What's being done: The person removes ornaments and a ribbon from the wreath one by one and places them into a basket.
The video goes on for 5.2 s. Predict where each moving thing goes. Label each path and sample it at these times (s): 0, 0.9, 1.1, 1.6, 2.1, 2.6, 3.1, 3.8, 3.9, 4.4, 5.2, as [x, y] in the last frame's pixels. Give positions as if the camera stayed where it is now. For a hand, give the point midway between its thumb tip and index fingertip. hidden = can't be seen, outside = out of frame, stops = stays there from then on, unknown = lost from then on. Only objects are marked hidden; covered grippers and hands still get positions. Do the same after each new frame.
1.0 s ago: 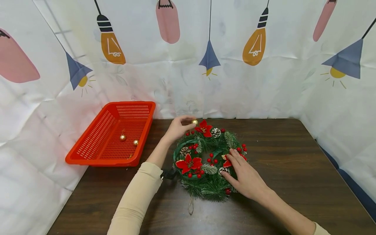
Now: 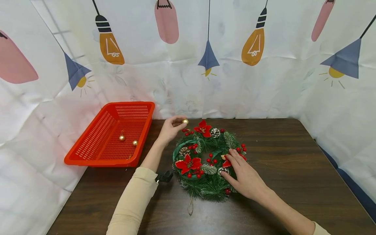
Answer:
small gold ball ornament: [186, 121] [178, 125] [175, 126] [167, 125] [158, 124] [148, 125] [137, 127] [128, 131] [128, 132] hidden hidden
left hand: [181, 121] [173, 125] [169, 125] [161, 125] [151, 124] [141, 124] [129, 126] [120, 130] [120, 131] [122, 133] [141, 135]

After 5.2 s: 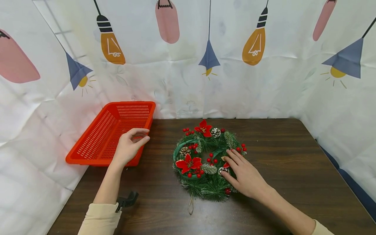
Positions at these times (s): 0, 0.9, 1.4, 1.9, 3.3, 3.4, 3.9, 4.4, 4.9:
green ribbon: [175, 155] [175, 155] [175, 155] [175, 155] [174, 153] [173, 153] [170, 155] [164, 154] [156, 149]
left hand: [142, 135] [161, 150] [166, 157] [168, 158] [167, 156] [166, 156] [162, 155] [154, 151] [141, 143]

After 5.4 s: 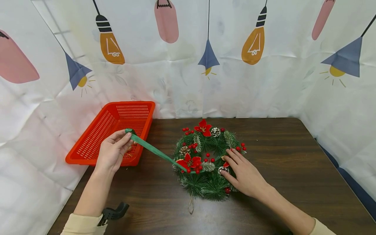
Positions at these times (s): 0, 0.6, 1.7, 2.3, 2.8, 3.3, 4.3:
green ribbon: [144, 144] [127, 137] [98, 117] [73, 105] [85, 104] [105, 115] [124, 141]
left hand: [123, 134] [101, 125] [52, 97] [27, 78] [35, 78] [69, 94] [106, 122]

